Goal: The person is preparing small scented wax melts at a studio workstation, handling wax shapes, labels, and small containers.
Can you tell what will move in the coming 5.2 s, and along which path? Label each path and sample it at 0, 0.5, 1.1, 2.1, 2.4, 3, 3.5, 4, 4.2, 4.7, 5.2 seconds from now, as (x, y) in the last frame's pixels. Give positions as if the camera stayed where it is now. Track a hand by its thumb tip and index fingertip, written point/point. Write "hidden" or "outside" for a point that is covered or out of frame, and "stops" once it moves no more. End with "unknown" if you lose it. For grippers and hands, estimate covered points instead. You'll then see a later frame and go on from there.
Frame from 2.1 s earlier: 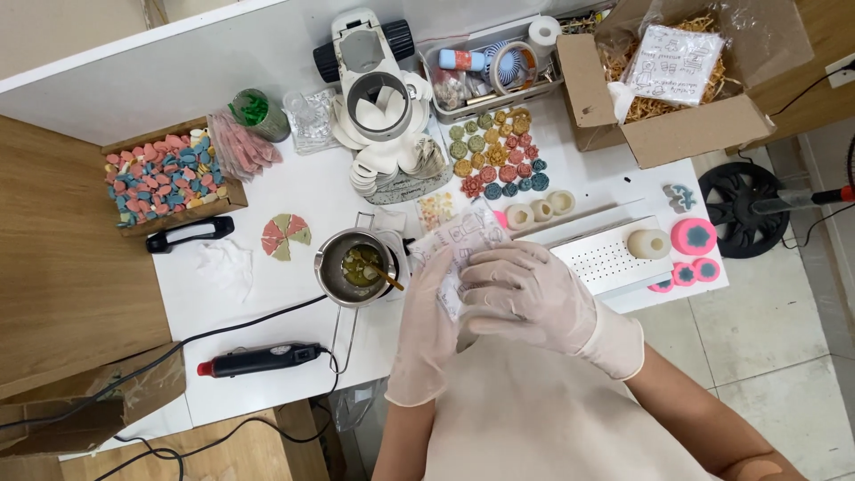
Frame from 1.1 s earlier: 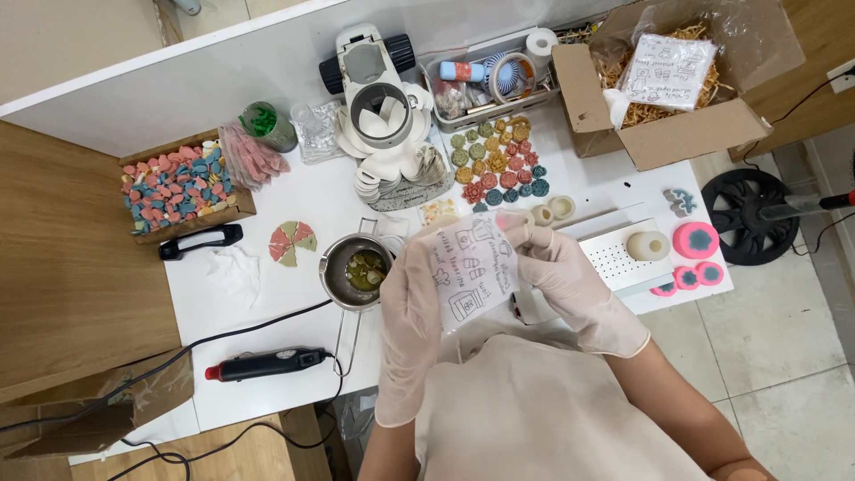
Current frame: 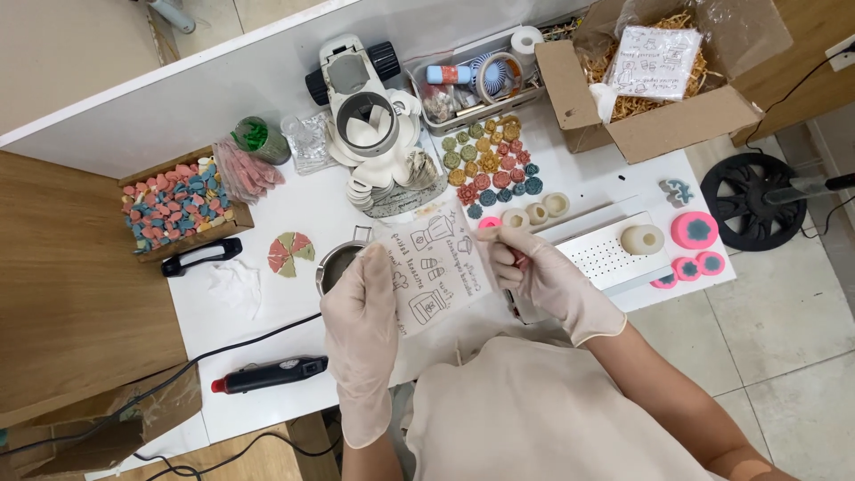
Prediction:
single printed white sachet: (436, 267) (461, 262) (642, 55) (648, 68) stops
pink wax wedge: hidden hidden hidden (369, 312) (314, 331) (312, 269) (305, 268) (295, 266) (297, 266) (291, 263) (300, 271)
left hand: (379, 254)/(396, 255) (425, 256)/(423, 252) (430, 278)/(422, 266) (345, 304)/(363, 290) (312, 333)/(315, 315) (318, 272)/(305, 270) (308, 276)/(290, 266) (302, 272)/(258, 260) (303, 272)/(258, 259) (299, 268)/(252, 257) (256, 280)/(207, 274)
right hand: (505, 231)/(486, 239) (491, 259)/(494, 254) (661, 73)/(665, 75) (363, 324)/(336, 300) (289, 347)/(257, 325) (283, 307)/(252, 275) (256, 260)/(234, 237) (291, 262)/(274, 237) (301, 266)/(287, 240) (341, 273)/(330, 241) (550, 224)/(553, 197)

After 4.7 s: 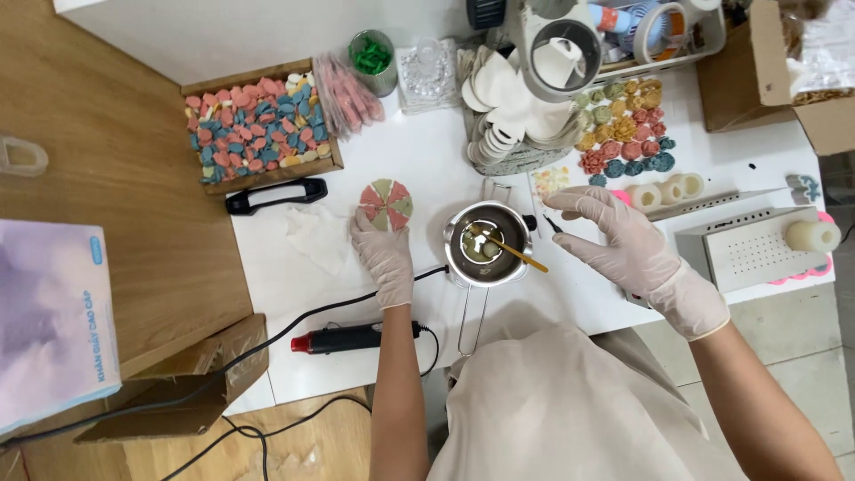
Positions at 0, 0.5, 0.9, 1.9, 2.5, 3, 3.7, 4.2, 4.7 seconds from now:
stack of printed white sachets: (824, 57) (824, 57) (824, 57) (820, 73) outside (844, 189) (770, 258) (758, 271) (762, 272)
left hand: (407, 227)/(357, 208) (418, 240)/(361, 226) (647, 264)/(601, 235) (761, 295)/(731, 270) (806, 293)/(774, 264) outside (836, 261)/outside (843, 280)/(846, 234) (815, 276)/(840, 248)
right hand: (557, 245)/(548, 205) (853, 219)/(852, 187) outside outside outside outside (843, 270)/outside (822, 280)/(844, 262) (833, 295)/outside

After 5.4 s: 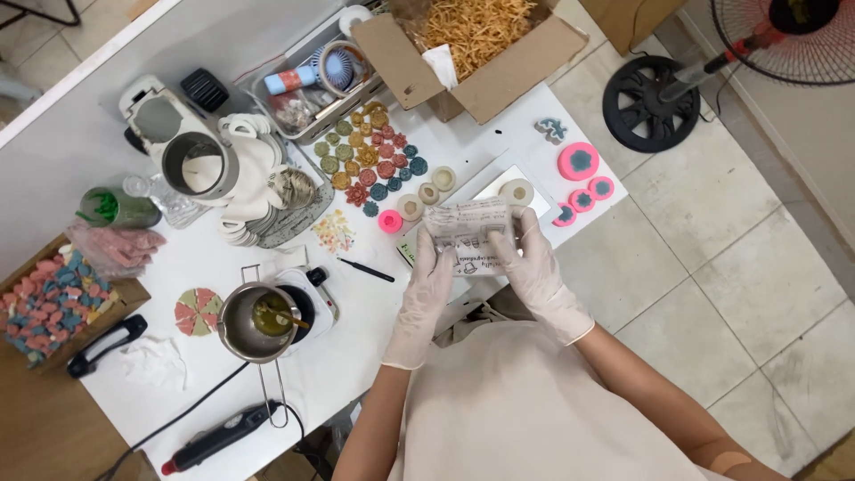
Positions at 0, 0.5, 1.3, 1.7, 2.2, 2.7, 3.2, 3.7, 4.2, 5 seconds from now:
stack of printed white sachets: (469, 237) (426, 242) (170, 297) (135, 326) (140, 338) (169, 216) (194, 193) (182, 207) (197, 189) (195, 174)
clear ribbed glass holder: (158, 195) (158, 195) (158, 195) (132, 198) (126, 193) (77, 157) (60, 159) (51, 158) (66, 161) (63, 157)
left hand: (448, 249)/(426, 219) (392, 261)/(397, 256) (142, 331)/(154, 319) (115, 360)/(126, 350) (124, 368)/(134, 360) (171, 244)/(179, 244) (202, 217)/(211, 211) (195, 228)/(202, 224) (215, 215)/(222, 212) (209, 193)/(214, 194)
right hand: (491, 234)/(501, 210) (444, 217)/(439, 224) (138, 266)/(143, 238) (151, 199)/(100, 178) (96, 184)/(96, 176) (59, 167)/(44, 138) (34, 169)/(16, 141) (22, 171)/(1, 145) stops

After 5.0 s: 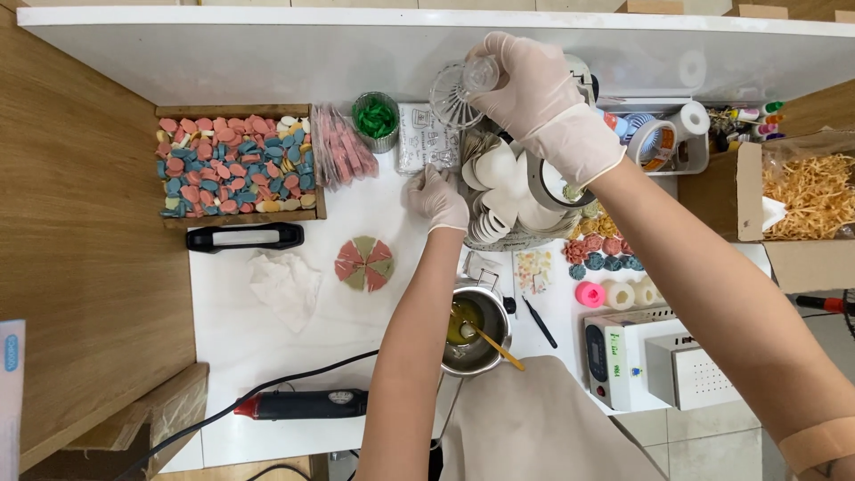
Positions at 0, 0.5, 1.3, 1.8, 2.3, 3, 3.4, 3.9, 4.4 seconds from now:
clear ribbed glass holder: (464, 90) (432, 120) (417, 124) (424, 130) stops
left hand: (428, 165)/(427, 166) (423, 159)/(421, 163) (429, 160)/(429, 155) (433, 161)/(435, 160) (459, 194)/(456, 191) outside/(597, 458) outside outside outside
right hand: (471, 96)/(476, 61) (440, 109)/(436, 88) (432, 116)/(426, 96) (494, 117)/(503, 73) (769, 242)/(756, 209) outside outside/(842, 376) (603, 315)/(586, 307) (504, 278)/(509, 264)

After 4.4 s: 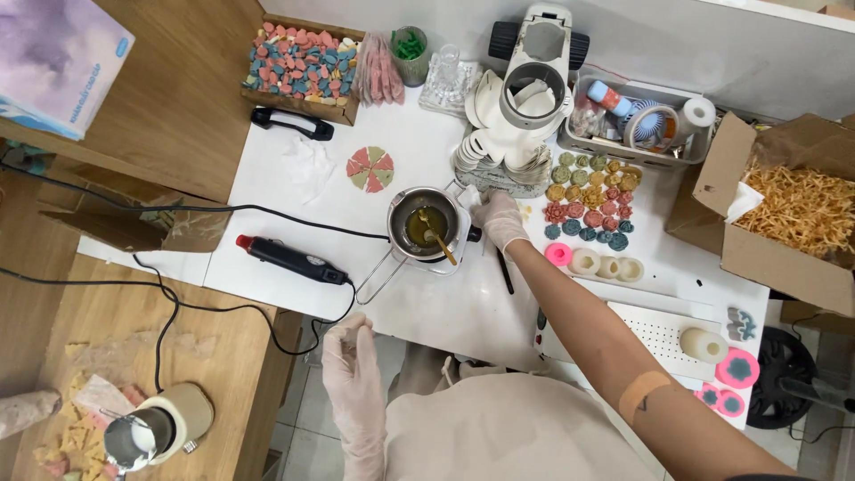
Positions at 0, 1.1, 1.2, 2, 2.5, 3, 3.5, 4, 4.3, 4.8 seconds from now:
gold stirring spoon: (440, 242) (440, 242) (440, 242) (440, 242) (440, 234) (428, 216) (427, 230) (423, 218) (426, 218) (446, 222)
small folded white tissue: (476, 206) (523, 269) (526, 243) (465, 200) hidden hidden hidden hidden hidden hidden
left hand: (365, 332)/(364, 319) (505, 298)/(497, 298) (490, 310)/(489, 314) (407, 315)/(406, 309) (396, 269)/(388, 246) (395, 266)/(418, 269) stops
right hand: (473, 208)/(484, 202) (533, 255)/(530, 255) (525, 243)/(519, 234) (464, 201)/(461, 188) (450, 260)/(452, 248) (439, 221)/(430, 217) (439, 236)/(435, 229) (432, 222)/(429, 217) (433, 226)/(431, 218) (462, 222)/(458, 223)

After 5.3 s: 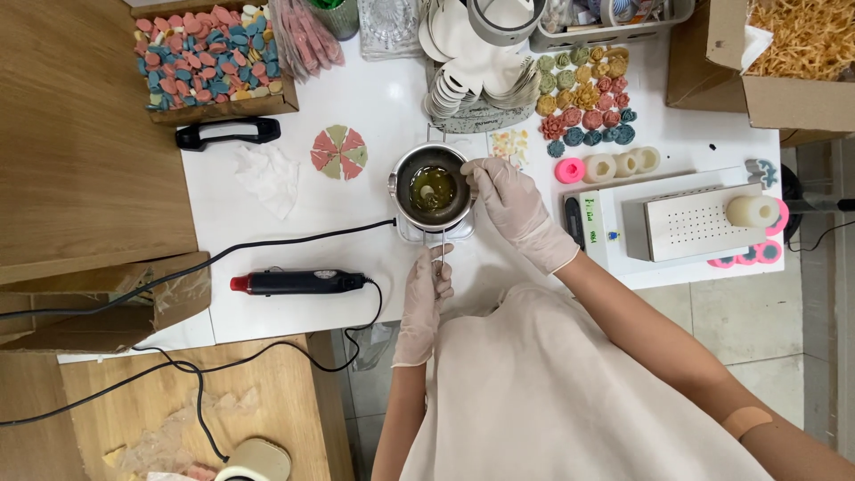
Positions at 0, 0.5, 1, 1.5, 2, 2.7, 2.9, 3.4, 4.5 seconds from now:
right hand: (478, 172)/(469, 170) (482, 162)/(478, 166) (473, 173)/(469, 176) (479, 153)/(474, 159) (468, 181)/(468, 186) (462, 177)/(459, 183) (460, 165)/(454, 166) (458, 164)/(458, 168) (461, 152)/(460, 162)

